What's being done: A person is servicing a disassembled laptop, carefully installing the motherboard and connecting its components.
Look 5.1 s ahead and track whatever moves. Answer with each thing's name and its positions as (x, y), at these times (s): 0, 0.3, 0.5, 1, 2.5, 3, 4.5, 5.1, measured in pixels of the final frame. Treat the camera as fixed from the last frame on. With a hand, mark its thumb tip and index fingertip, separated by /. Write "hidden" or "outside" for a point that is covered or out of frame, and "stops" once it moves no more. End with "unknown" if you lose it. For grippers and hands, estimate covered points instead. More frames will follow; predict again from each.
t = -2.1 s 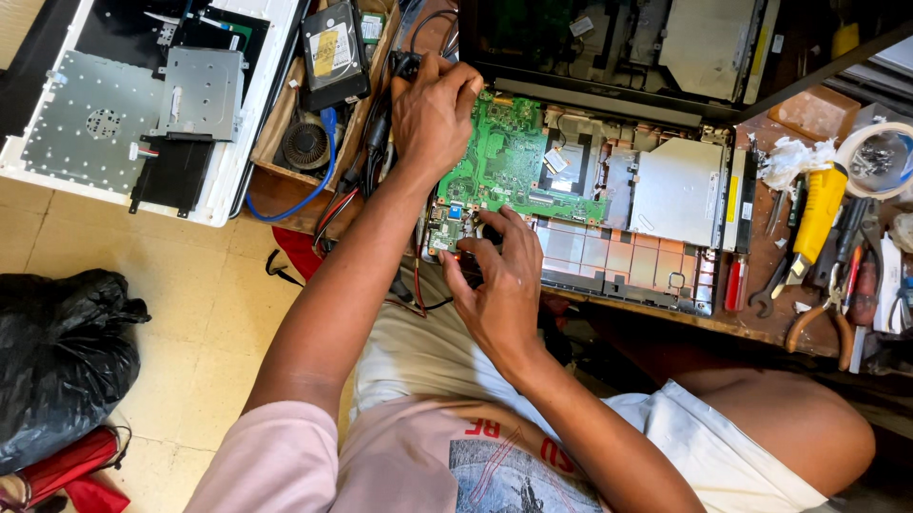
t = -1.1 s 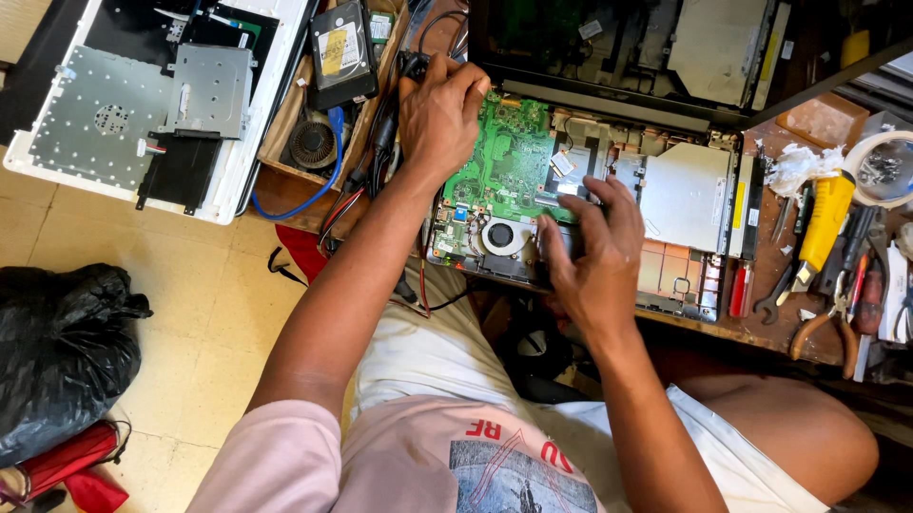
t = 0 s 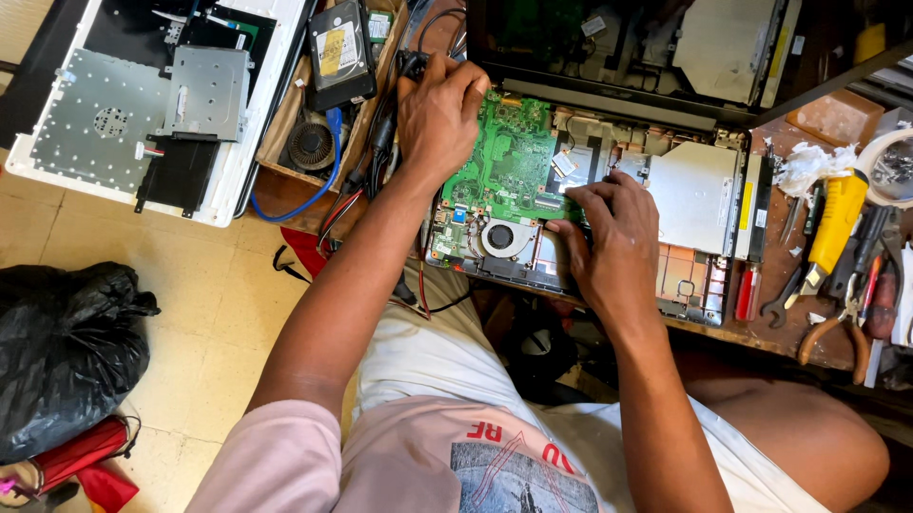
left hand: (483, 80)/(482, 88) (490, 84)/(488, 85) (488, 82)/(482, 88) (489, 79)/(481, 87) (487, 78)/(482, 86) (483, 80)/(480, 87) (480, 99)/(483, 96) (483, 95)/(484, 92)
right hand: (553, 219)/(572, 191) (552, 219)/(570, 192) (551, 220)/(569, 192) (547, 224)/(569, 192) (460, 270)/(460, 243) (556, 234)/(580, 192) (561, 226)/(579, 194) (538, 212)/(564, 184)

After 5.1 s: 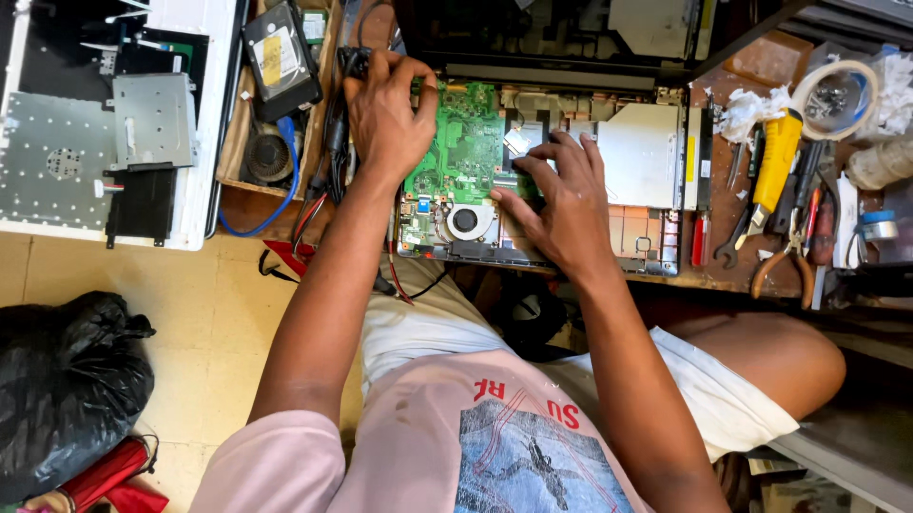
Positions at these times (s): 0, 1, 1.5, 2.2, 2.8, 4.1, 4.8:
right hand: (496, 192)/(517, 162) (501, 194)/(520, 165) (503, 174)/(523, 163) (505, 173)/(522, 159) (507, 168)/(522, 157) (436, 210)/(443, 201) (430, 205)/(439, 201)

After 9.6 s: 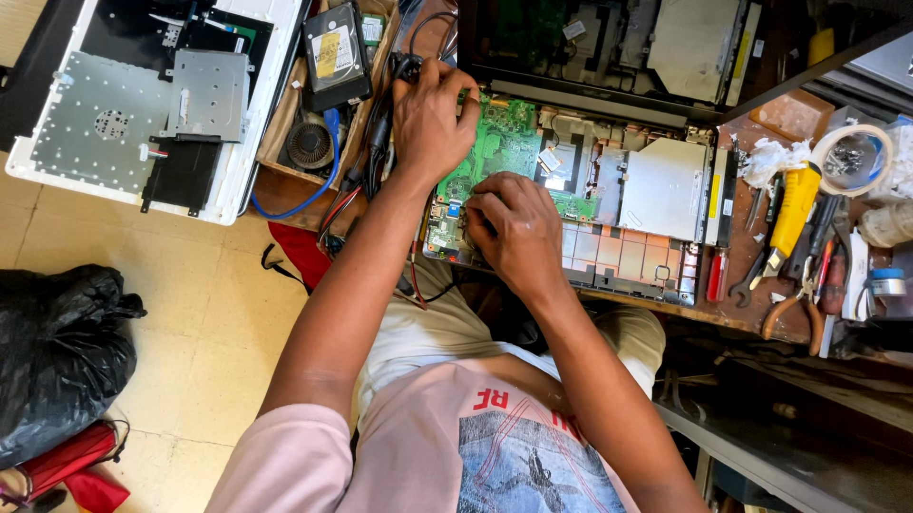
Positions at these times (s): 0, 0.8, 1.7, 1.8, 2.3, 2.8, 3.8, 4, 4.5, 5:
right hand: (472, 203)/(473, 205) (471, 204)/(471, 204) (473, 204)/(477, 206) (473, 204)/(477, 206) (471, 205)/(477, 207) (471, 202)/(479, 199) (535, 217)/(556, 182) stops

